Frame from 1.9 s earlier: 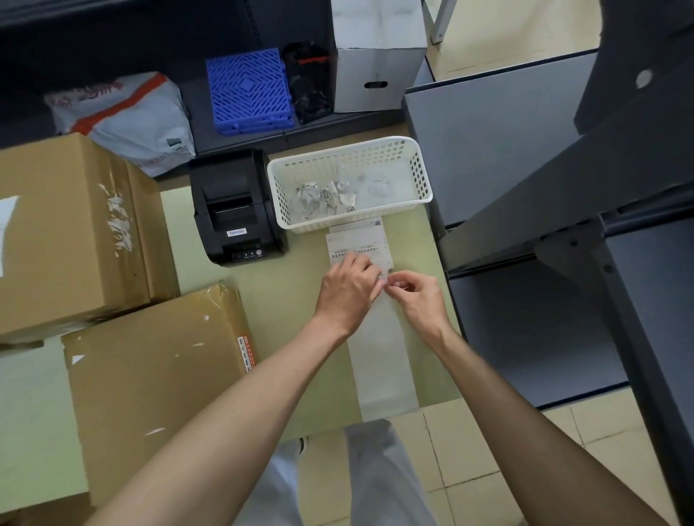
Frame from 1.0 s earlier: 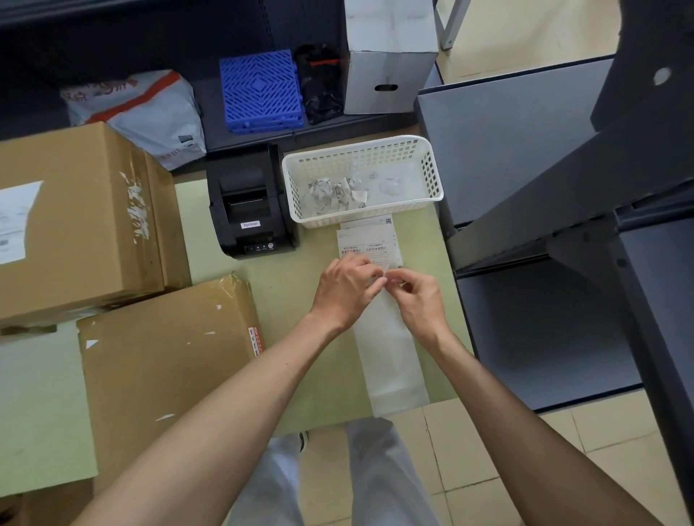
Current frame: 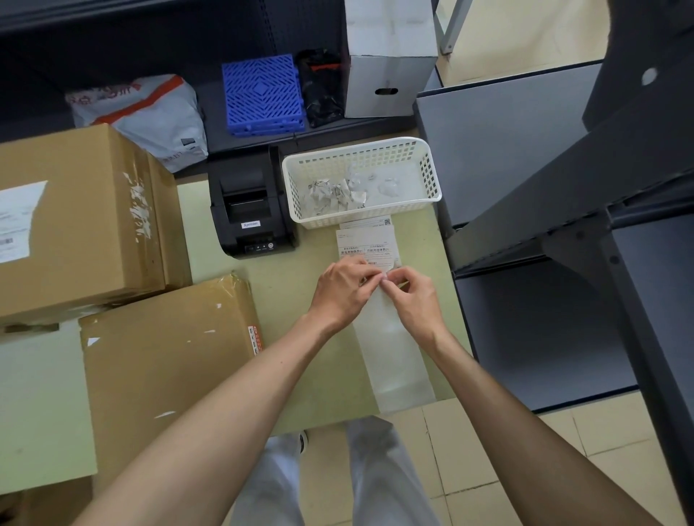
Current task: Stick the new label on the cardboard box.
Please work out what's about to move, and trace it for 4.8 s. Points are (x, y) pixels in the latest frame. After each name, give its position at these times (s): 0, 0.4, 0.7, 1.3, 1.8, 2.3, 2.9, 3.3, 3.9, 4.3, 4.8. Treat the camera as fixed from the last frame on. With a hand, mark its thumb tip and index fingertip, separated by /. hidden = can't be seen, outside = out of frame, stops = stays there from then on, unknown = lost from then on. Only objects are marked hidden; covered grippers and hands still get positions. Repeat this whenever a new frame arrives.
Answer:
white shipping label: (368, 251) (362, 254) (335, 253) (293, 239) (274, 215) (224, 206) (163, 253) (125, 325) (147, 390) (162, 384) (160, 383)
long strip of label backing paper: (384, 329) (380, 322) (381, 318) (391, 314) (381, 315) stops
left hand: (382, 274)/(383, 279) (344, 252)/(346, 262) (304, 234)/(307, 242) (256, 231)/(259, 240) (254, 225)/(254, 235) (245, 256)/(244, 263) (112, 263)/(113, 262) (74, 333)/(85, 334) (118, 390)/(120, 395) (130, 386)/(129, 398) (120, 393)/(108, 391)
right hand: (383, 279)/(384, 284) (394, 280)/(393, 283) (394, 279)/(393, 281) (409, 293)/(408, 297) (384, 248)/(391, 265) (272, 222)/(271, 234) (209, 241)/(206, 249) (168, 314)/(167, 326) (175, 383)/(176, 399) (190, 374)/(192, 387) (196, 370)/(210, 360)

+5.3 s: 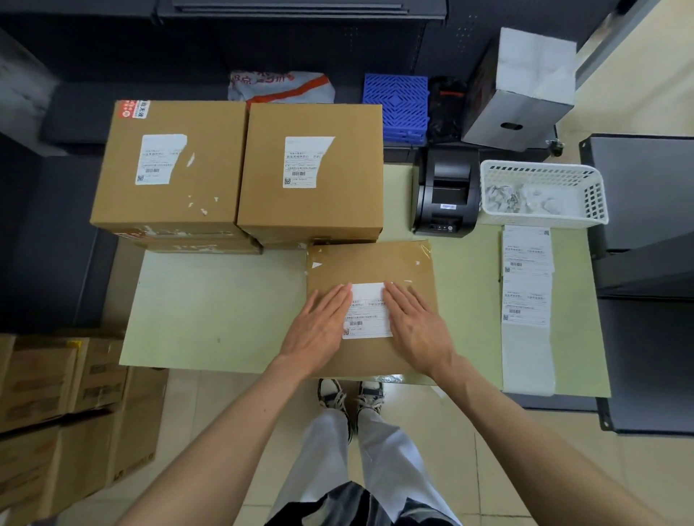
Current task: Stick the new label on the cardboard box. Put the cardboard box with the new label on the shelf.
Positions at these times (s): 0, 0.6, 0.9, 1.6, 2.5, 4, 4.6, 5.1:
white shipping label: (367, 310) (366, 309) (367, 305) (366, 309) (366, 311) outside hidden hidden
flat cardboard box with scuffed corner: (371, 308) (371, 308) (371, 308) (371, 308) (371, 308) outside hidden hidden
left hand: (338, 315)/(349, 284) (338, 337)/(348, 307) (342, 367)/(359, 335) (340, 333)/(344, 303) (333, 311)/(329, 278) outside unknown
right hand: (393, 316)/(390, 293) (401, 337)/(396, 311) (398, 369)/(379, 331) (405, 340)/(398, 312) (393, 314)/(403, 281) outside unknown

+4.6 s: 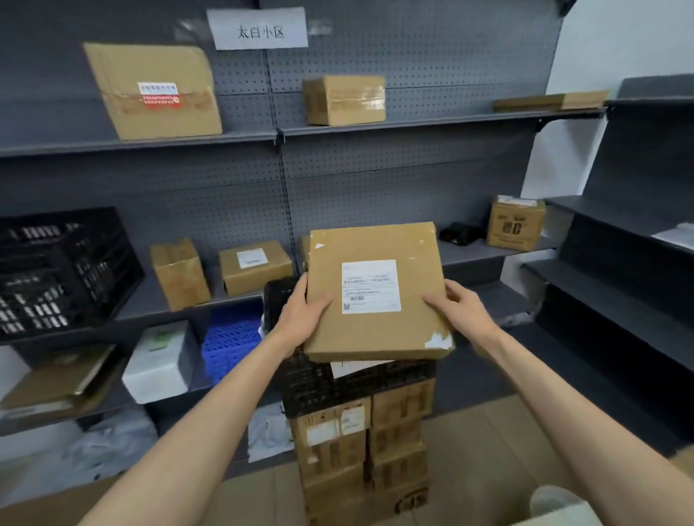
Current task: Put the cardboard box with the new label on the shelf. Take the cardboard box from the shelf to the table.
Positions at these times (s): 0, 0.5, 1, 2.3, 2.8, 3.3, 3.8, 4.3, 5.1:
white shipping label: (370, 286) (340, 247) (312, 250) hidden hidden hidden hidden hidden hidden
flat cardboard box with scuffed corner: (375, 291) (349, 249) (327, 243) (313, 297) (315, 304) (302, 302) (311, 309) hidden hidden
left hand: (332, 288)/(320, 271) (312, 256)/(305, 249) (319, 216)/(299, 209) (314, 288)/(310, 277) (314, 292)/(305, 281) (319, 270)/(320, 263) (401, 249)/(405, 239) (574, 306)/(585, 293) outside
right hand: (425, 294)/(428, 284) (386, 249)/(388, 237) (337, 234)/(351, 223) (306, 303)/(321, 286) (307, 305)/(320, 293) (334, 271)/(342, 267) (416, 250)/(427, 248) (597, 327)/(628, 333) outside

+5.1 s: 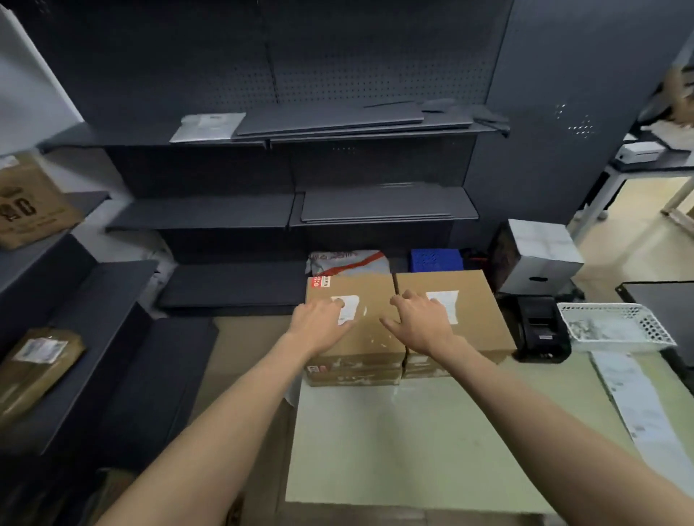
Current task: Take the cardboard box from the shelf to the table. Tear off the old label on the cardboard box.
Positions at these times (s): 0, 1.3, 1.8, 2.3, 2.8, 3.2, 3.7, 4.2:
cardboard box with red corner sticker: (355, 320) (341, 363) (356, 414) (470, 446) (512, 430) stops
white shipping label with torn edge: (346, 309) (330, 361) (344, 415) (458, 444) (500, 427) stops
left hand: (353, 319)/(340, 310) (307, 361)/(297, 359) (327, 423)/(301, 415) (455, 456)/(406, 426) (484, 435)/(450, 407) (485, 434)/(460, 397) (488, 439)/(468, 403) (489, 443)/(468, 404)
right hand: (382, 314)/(393, 304) (365, 357)/(393, 358) (391, 407)/(409, 382) (515, 445)/(527, 419) (551, 430)/(564, 413) (542, 422)/(557, 408) (490, 407)/(485, 398) (490, 403)/(493, 406)

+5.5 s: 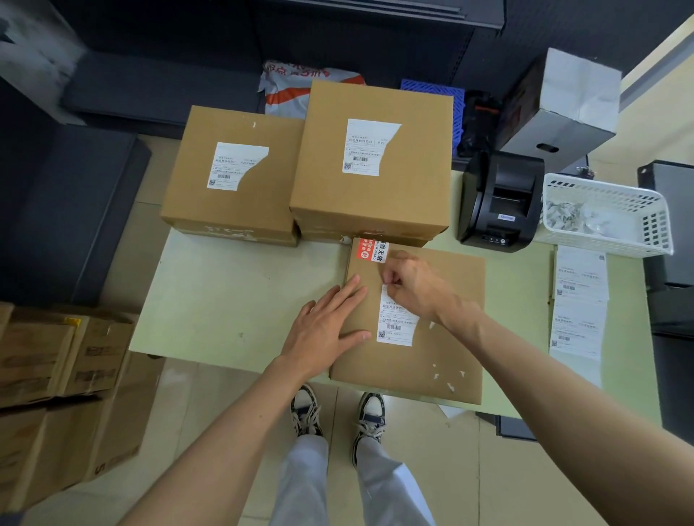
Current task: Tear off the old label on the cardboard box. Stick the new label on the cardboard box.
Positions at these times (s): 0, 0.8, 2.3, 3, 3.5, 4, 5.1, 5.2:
white shipping label with torn edge: (397, 318) (396, 317) (394, 324) (398, 320) (398, 319) (407, 327) (464, 310) (466, 313)
left hand: (369, 332)/(363, 284) (370, 332)/(364, 284) (371, 332)/(365, 285) (372, 331)/(366, 283) (371, 332)/(364, 283) (368, 331)/(361, 283) (452, 346)/(460, 276) (463, 337)/(465, 274)
right hand: (394, 288)/(390, 286) (392, 287)/(392, 282) (381, 294)/(402, 291) (404, 311)/(411, 308) (412, 308)/(408, 324) (425, 329)/(426, 344) (467, 323)/(483, 342) (467, 321)/(480, 338)

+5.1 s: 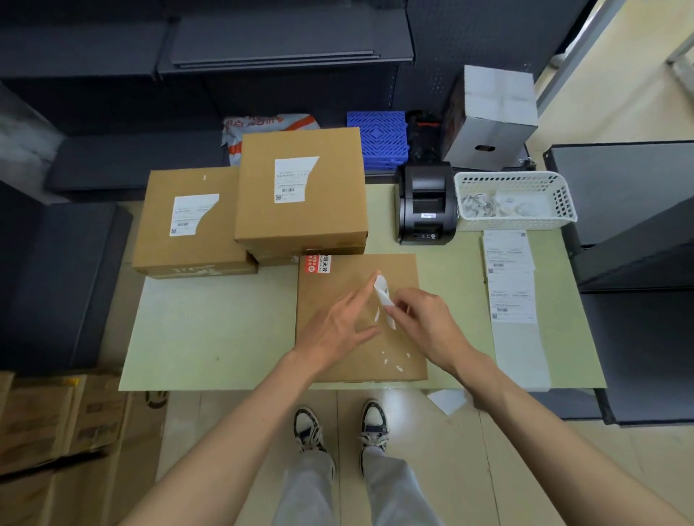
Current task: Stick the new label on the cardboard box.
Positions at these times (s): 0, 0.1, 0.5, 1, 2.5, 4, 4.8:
white shipping label with torn edge: (384, 296) (384, 298) (389, 282) (444, 231) (537, 193) (511, 194) hidden
left hand: (381, 329)/(375, 269) (387, 319)/(379, 266) (386, 277)/(394, 263) (441, 250)/(448, 238) (531, 192)/(526, 202) (517, 188)/(507, 191) (529, 324)/(524, 313)
right hand: (388, 306)/(402, 319) (385, 304)/(397, 316) (400, 276)/(405, 267) (450, 240)/(447, 239) (558, 183)/(556, 190) (547, 218)/(547, 222) (534, 319)/(537, 316)

